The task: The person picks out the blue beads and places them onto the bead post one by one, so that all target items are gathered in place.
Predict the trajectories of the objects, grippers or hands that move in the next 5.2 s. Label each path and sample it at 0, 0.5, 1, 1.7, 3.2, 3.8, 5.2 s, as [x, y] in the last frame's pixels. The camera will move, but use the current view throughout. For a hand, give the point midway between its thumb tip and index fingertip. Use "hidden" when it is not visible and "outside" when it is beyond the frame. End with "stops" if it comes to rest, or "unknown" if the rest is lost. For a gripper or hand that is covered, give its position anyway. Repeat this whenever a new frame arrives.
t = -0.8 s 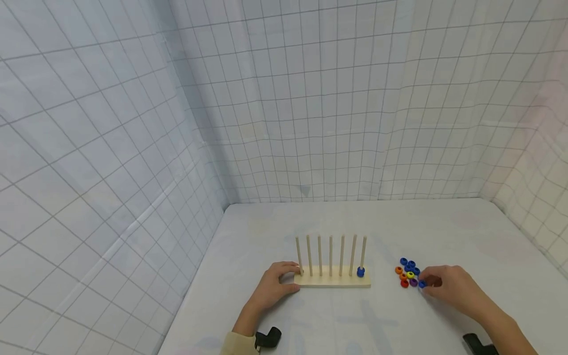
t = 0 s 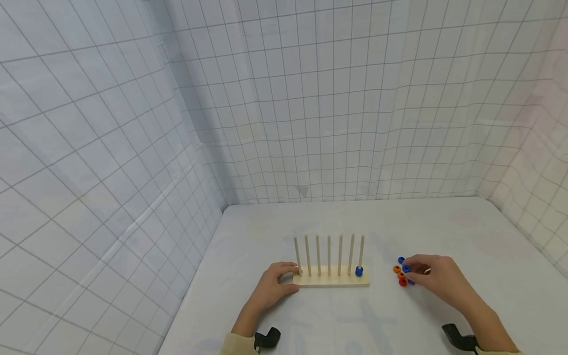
blue bead: [406, 268] [401, 263] [395, 257] [386, 249] [370, 234] [364, 233] [363, 238]
right hand: [394, 271] [389, 264] [384, 259] [376, 251] [359, 235] [354, 235] [352, 241]

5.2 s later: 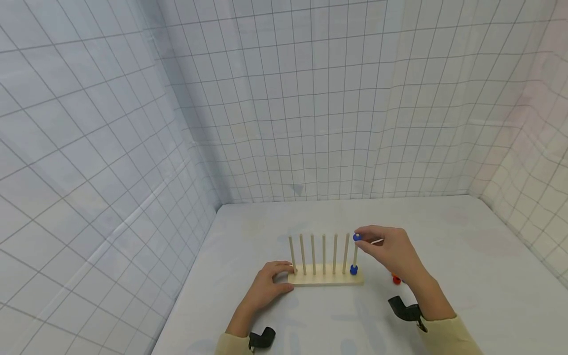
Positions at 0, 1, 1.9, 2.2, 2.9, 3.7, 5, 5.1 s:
blue bead: [357, 237] [356, 240] [356, 244] [356, 247] [356, 251] [356, 255] [356, 262] [356, 262]
right hand: [346, 240] [346, 242] [347, 246] [347, 248] [346, 252] [346, 256] [346, 263] [346, 263]

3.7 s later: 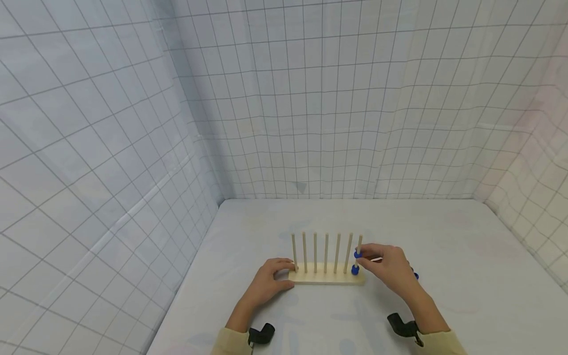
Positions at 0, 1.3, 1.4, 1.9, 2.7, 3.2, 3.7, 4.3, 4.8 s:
right hand: [347, 256] [347, 262] [347, 262] [347, 265] [351, 260] [371, 258] [391, 260] [400, 269] [403, 273]

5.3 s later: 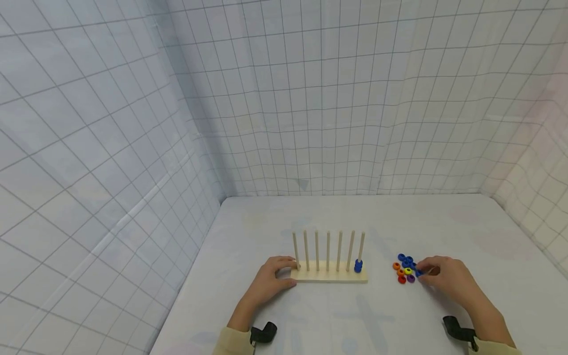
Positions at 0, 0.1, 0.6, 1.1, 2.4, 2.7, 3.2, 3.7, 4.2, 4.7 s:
blue bead: [419, 273] [419, 273] [420, 273] [421, 272] [411, 257] [407, 255] [400, 251] [389, 245] [382, 239] [374, 234]
right hand: [408, 274] [409, 275] [409, 276] [409, 274] [399, 259] [396, 256] [389, 252] [377, 247] [370, 242] [363, 236]

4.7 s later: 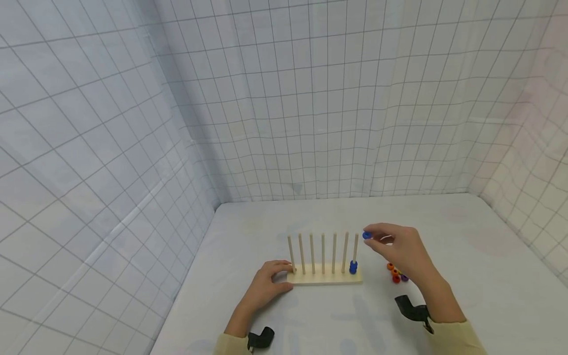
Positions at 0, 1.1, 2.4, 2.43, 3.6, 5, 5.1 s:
blue bead: [367, 235] [357, 232] [357, 237] [357, 237] [356, 244] [355, 252] [355, 252]
right hand: [356, 237] [347, 234] [346, 240] [346, 240] [346, 245] [345, 253] [345, 253]

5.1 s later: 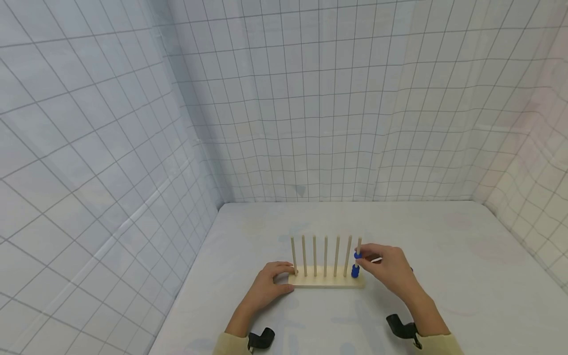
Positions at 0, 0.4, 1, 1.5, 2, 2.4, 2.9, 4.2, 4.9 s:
right hand: [347, 256] [346, 258] [346, 260] [346, 262] [346, 264] [346, 264] [346, 265] [361, 251] [376, 244]

